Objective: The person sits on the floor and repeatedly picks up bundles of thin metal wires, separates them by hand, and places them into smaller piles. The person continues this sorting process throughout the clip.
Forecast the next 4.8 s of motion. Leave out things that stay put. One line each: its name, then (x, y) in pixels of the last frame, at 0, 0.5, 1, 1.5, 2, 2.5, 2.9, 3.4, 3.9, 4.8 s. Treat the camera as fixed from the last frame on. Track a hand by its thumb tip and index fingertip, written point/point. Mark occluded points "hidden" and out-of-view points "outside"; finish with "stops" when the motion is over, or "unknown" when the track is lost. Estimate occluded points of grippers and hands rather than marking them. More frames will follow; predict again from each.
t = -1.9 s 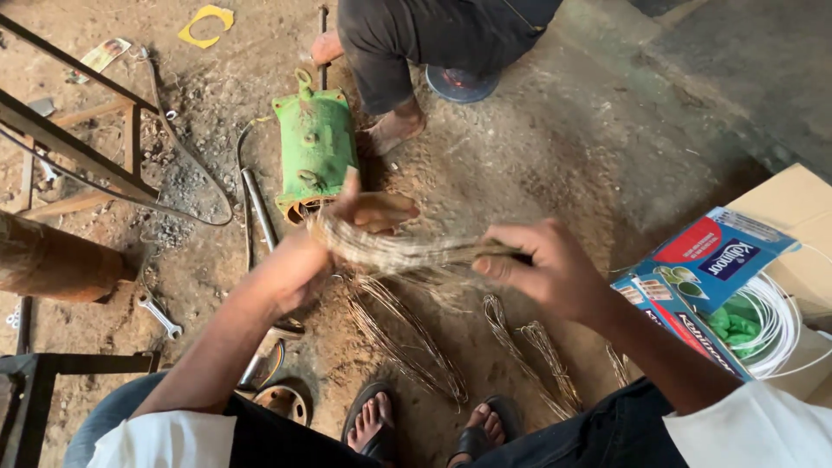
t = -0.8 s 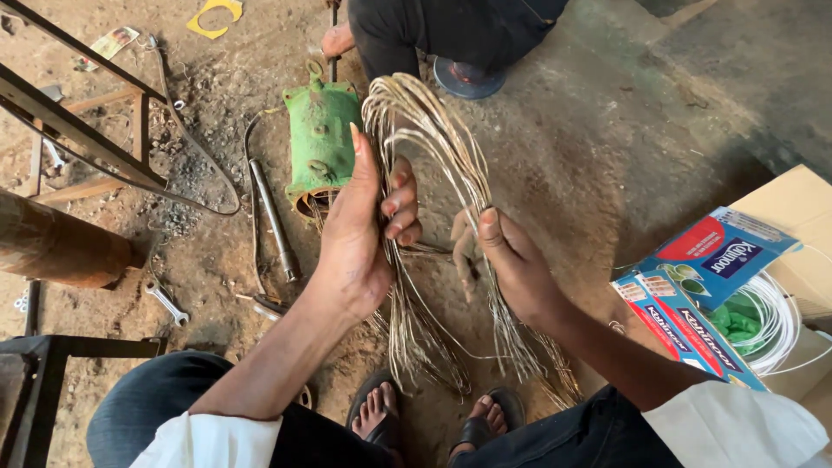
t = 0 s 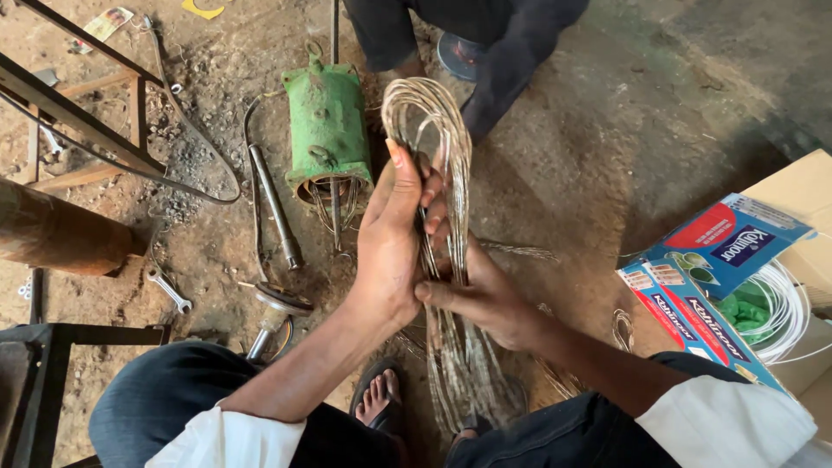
folded bundle of thin metal wires: (449, 221) (442, 230) (418, 250) (432, 244) (453, 296) (462, 308) (437, 282) (423, 264) (432, 258) (454, 260)
left hand: (398, 158)/(434, 170) (426, 160)/(406, 117) (386, 125)/(401, 162) (298, 115)/(281, 85) (385, 341)/(403, 344) (406, 382)/(384, 389) (325, 273)/(356, 248) (330, 227)/(349, 213) (369, 318)/(342, 332) (380, 281)/(377, 252)
right hand: (423, 286)/(427, 223) (425, 282)/(425, 241) (412, 321)/(408, 303) (434, 283)/(478, 294) (508, 293)/(496, 270) (495, 292)/(520, 284) (479, 294)/(490, 287) (436, 282)/(469, 293) (463, 272)/(466, 223) (482, 273)/(522, 257)

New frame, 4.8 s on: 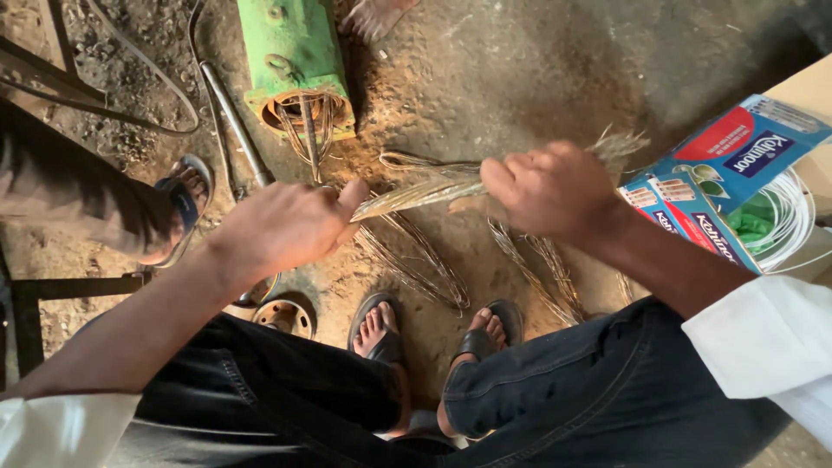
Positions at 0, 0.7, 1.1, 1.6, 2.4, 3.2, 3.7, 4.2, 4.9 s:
folded bundle of thin metal wires: (435, 192) (615, 159) (587, 187) (582, 203) stops
folded bundle of thin metal wires: (413, 257) (413, 257) (413, 257) (413, 257) (408, 242) (390, 222) (411, 183) (338, 206) (381, 162)
left hand: (357, 221)/(350, 189) (349, 298)/(340, 261) (362, 264)/(356, 234) (376, 253)/(377, 202) (351, 236)/(353, 217) (358, 218)/(340, 212) (406, 188)/(406, 211) (378, 159)/(399, 177) (445, 232)/(438, 228)
right hand: (470, 204)/(514, 183) (612, 163)/(615, 179) (594, 219)/(598, 202) (585, 145)/(578, 133) (418, 253)/(437, 221) (395, 224)/(407, 221) (455, 182)/(477, 176) (406, 281)/(408, 248) (447, 170)/(436, 146)

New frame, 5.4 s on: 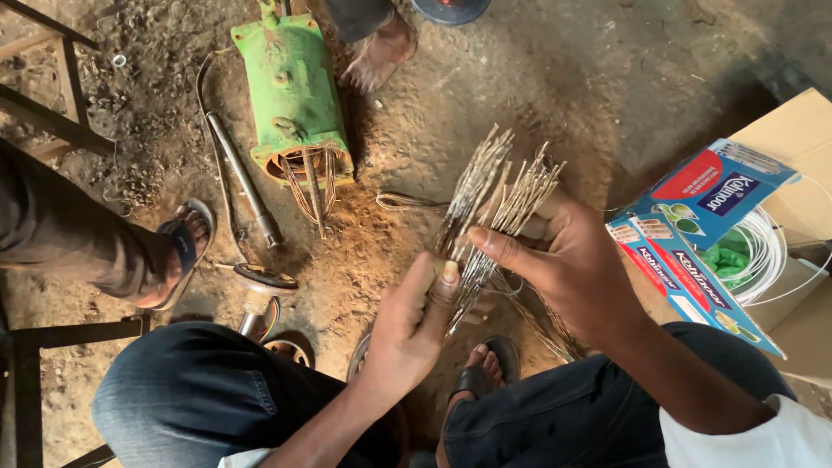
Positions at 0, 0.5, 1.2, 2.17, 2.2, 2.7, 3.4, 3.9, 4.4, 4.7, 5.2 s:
folded bundle of thin metal wires: (471, 241) (470, 253) (471, 251) (470, 248) (470, 248) (474, 251) (467, 258) (468, 258) (467, 258) (462, 259) (460, 261)
left hand: (458, 279)/(462, 289) (455, 277)/(446, 272) (458, 280)/(450, 271) (451, 281)/(450, 272) (452, 281)/(449, 274) (467, 285)/(454, 278) (440, 270)/(439, 260) (448, 274)/(452, 272) (448, 269)/(452, 265) (476, 290)/(465, 264) (464, 285)/(461, 274)
right hand: (483, 240)/(475, 223) (482, 241)/(475, 225) (485, 240)/(481, 214) (482, 252)/(479, 225) (482, 252)/(479, 224) (483, 251)/(481, 225) (489, 247)/(492, 225) (490, 247)/(492, 225) (490, 243)/(488, 223) (491, 243)/(490, 218) (493, 238)/(489, 212)

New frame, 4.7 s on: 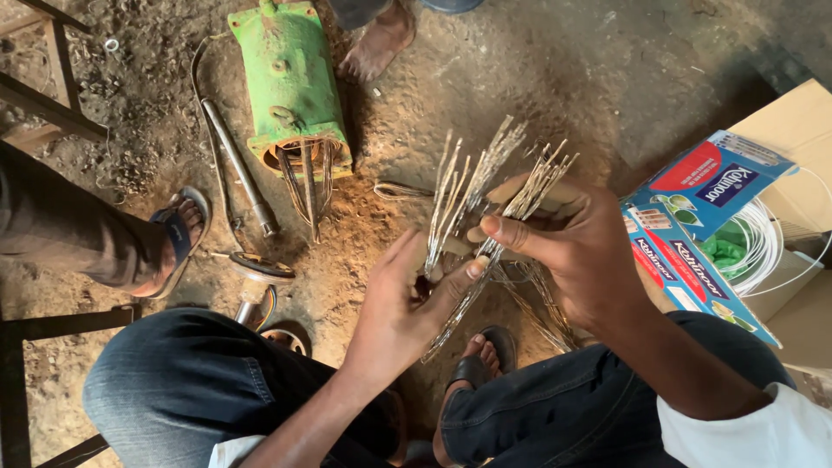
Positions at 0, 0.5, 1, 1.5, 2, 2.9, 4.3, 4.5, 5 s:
left hand: (478, 274)/(467, 248) (466, 270)/(463, 259) (448, 261)/(450, 257) (459, 268)/(448, 243) (442, 267)/(448, 253) (455, 275)/(447, 265) (471, 264)/(462, 242) (469, 266)/(461, 246) (463, 266)/(459, 239)

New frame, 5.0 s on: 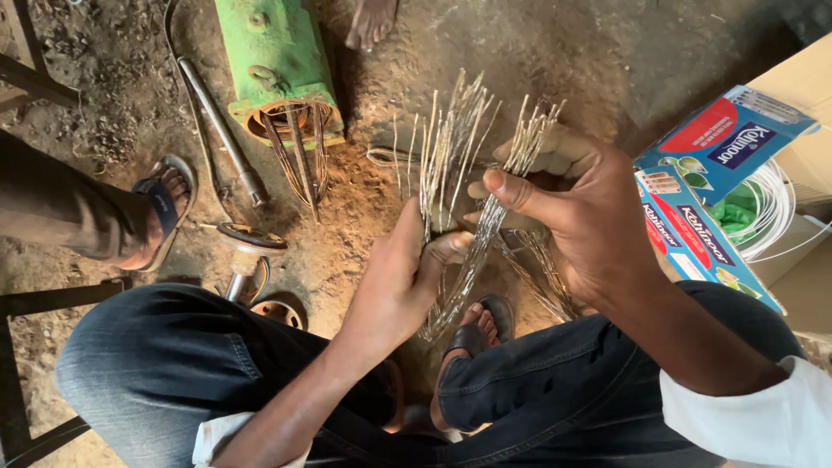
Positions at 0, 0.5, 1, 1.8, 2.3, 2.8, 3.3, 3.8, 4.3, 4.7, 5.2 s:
left hand: (461, 239)/(456, 211) (465, 253)/(463, 200) (460, 236)/(464, 217) (463, 255)/(462, 217) (448, 247)/(444, 227) (442, 238)/(436, 220) (440, 237)/(432, 223) (439, 245)/(438, 204) (454, 251)/(448, 202) (436, 246)/(441, 212) (469, 251)/(475, 221)
right hand: (492, 180)/(498, 153) (491, 186)/(494, 149) (496, 180)/(501, 149) (499, 183)/(499, 156) (497, 185)/(501, 155) (493, 185)/(495, 156) (479, 200)/(478, 153) (490, 186)/(489, 145) (496, 181)/(495, 148) stops

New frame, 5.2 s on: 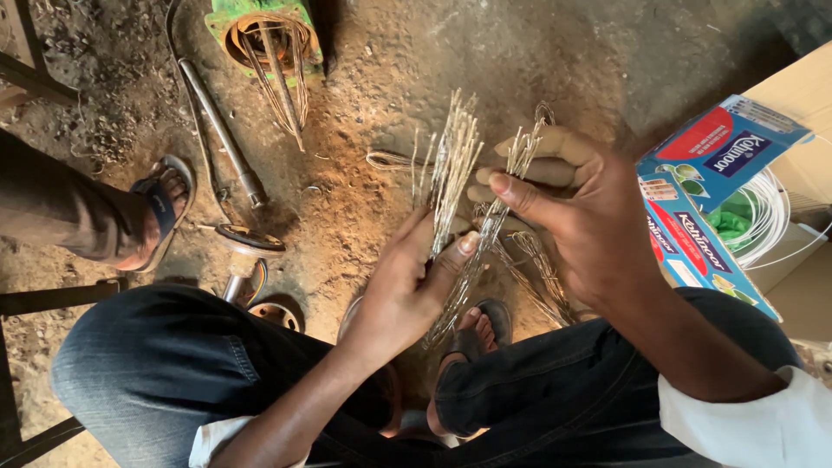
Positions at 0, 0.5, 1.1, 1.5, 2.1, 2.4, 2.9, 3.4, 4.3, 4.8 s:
folded bundle of thin metal wires: (465, 214) (459, 212) (455, 213) (450, 216) (456, 223) (457, 219) (450, 224) (449, 220) (466, 220) (459, 230)
left hand: (470, 254)/(477, 225) (462, 245)/(461, 229) (443, 242)/(446, 219) (430, 231)/(425, 225) (467, 238)/(461, 243) (471, 245)/(464, 234) (446, 243)/(444, 213) (424, 216)/(428, 210) (485, 260)/(468, 207) (451, 228)/(434, 184)

